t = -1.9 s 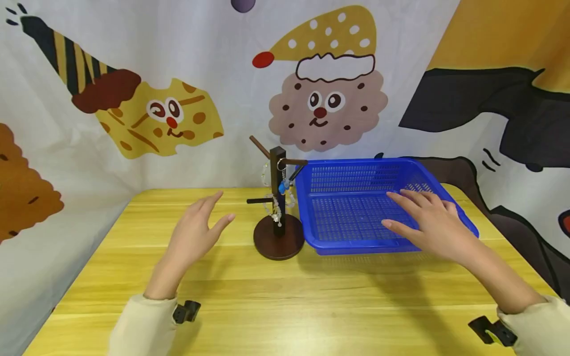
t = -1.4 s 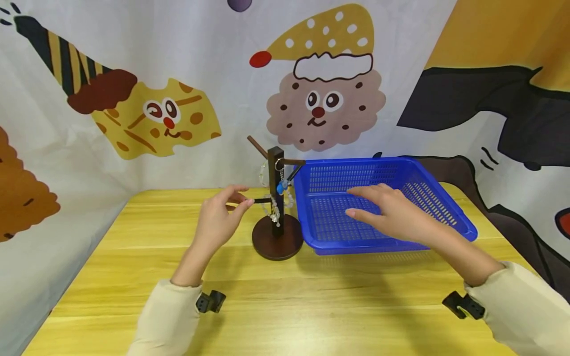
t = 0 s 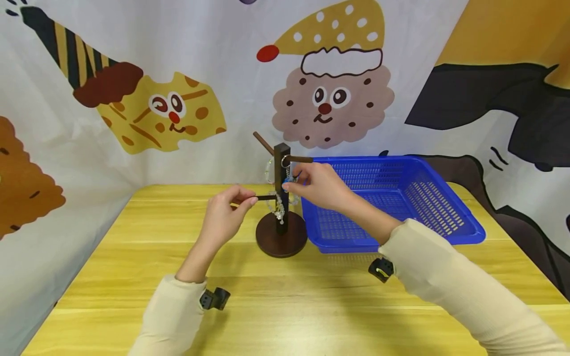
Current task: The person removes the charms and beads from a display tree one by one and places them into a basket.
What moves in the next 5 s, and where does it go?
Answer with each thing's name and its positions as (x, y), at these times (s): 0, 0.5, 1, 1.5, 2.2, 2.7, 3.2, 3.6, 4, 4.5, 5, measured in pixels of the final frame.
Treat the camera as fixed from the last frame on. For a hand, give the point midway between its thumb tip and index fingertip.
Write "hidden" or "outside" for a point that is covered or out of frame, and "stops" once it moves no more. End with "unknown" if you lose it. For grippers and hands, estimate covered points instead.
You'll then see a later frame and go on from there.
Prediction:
blue charm keychain: (287, 177) (288, 175) (295, 174) (305, 173) (321, 173) (339, 190) (342, 211) (340, 226) (337, 229) (321, 228) (321, 228)
right hand: (289, 185) (290, 185) (299, 185) (307, 187) (325, 185) (340, 192) (345, 212) (342, 230) (342, 232) (343, 227) (341, 219)

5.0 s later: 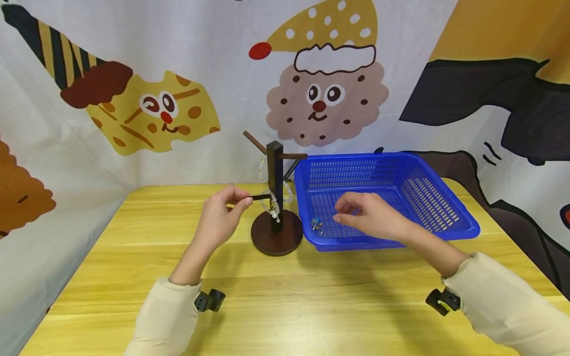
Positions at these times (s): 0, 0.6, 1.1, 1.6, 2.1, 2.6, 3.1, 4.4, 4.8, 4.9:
left hand: (252, 200) (252, 201) (251, 201) (251, 200) (251, 200) (251, 200) (250, 197) (243, 182) stops
right hand: (337, 217) (327, 205) (317, 185) (308, 167) (303, 164) (303, 166) (307, 166) (313, 189) stops

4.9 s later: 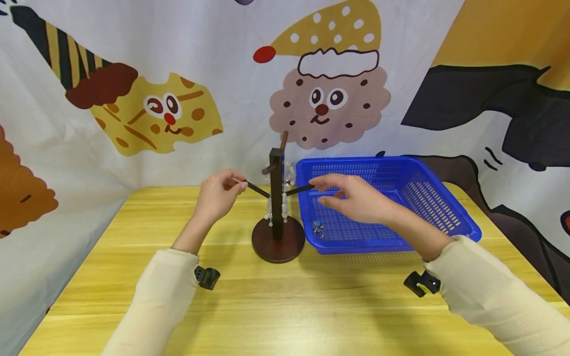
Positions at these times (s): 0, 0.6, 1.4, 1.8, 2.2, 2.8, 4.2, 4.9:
white beaded bracelet: (284, 206) (284, 206) (284, 206) (284, 206) (284, 206) (284, 206) (284, 206) (270, 210)
left hand: (247, 182) (250, 172) (270, 171) (259, 170) (237, 162) (226, 154) stops
right hand: (316, 192) (316, 192) (316, 192) (313, 198) (302, 210) (285, 218) (289, 211) (283, 207)

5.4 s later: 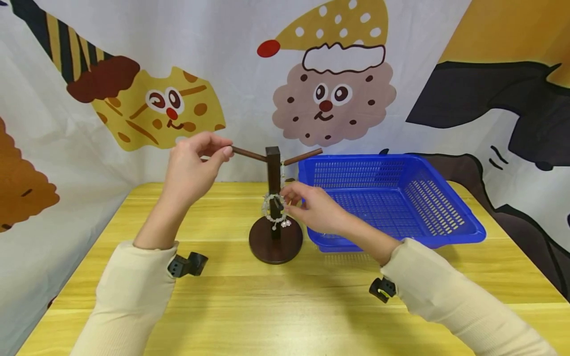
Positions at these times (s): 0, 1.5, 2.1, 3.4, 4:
white beaded bracelet: (275, 209) (283, 213) (287, 218) (319, 213) (336, 219)
right hand: (284, 204) (290, 206) (292, 210) (325, 205) (342, 212)

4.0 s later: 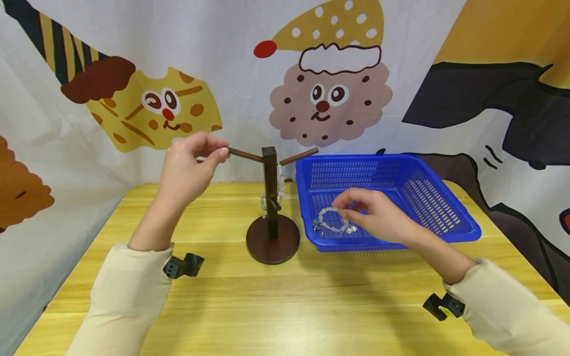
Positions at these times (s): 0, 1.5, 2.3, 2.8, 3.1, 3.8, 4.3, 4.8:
white beaded bracelet: (334, 220) (335, 232) stops
right hand: (339, 212) (337, 215) (320, 211) (307, 208) (302, 205) (291, 192) (284, 192) (286, 194)

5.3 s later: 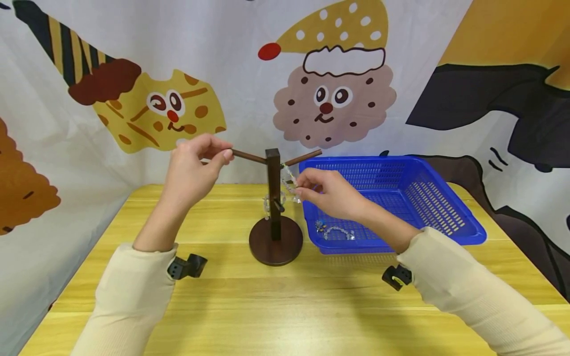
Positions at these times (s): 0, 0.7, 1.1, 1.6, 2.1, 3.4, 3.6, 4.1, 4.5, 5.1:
pale beaded bracelet with pink charm: (290, 183) (299, 176) (306, 174) (313, 170) (321, 168) (342, 180) (345, 186) (346, 204) (343, 219) (342, 228)
right hand: (297, 193) (308, 190) (316, 185) (326, 180) (332, 175) (356, 176) (357, 181) (356, 201) (352, 215) (349, 215)

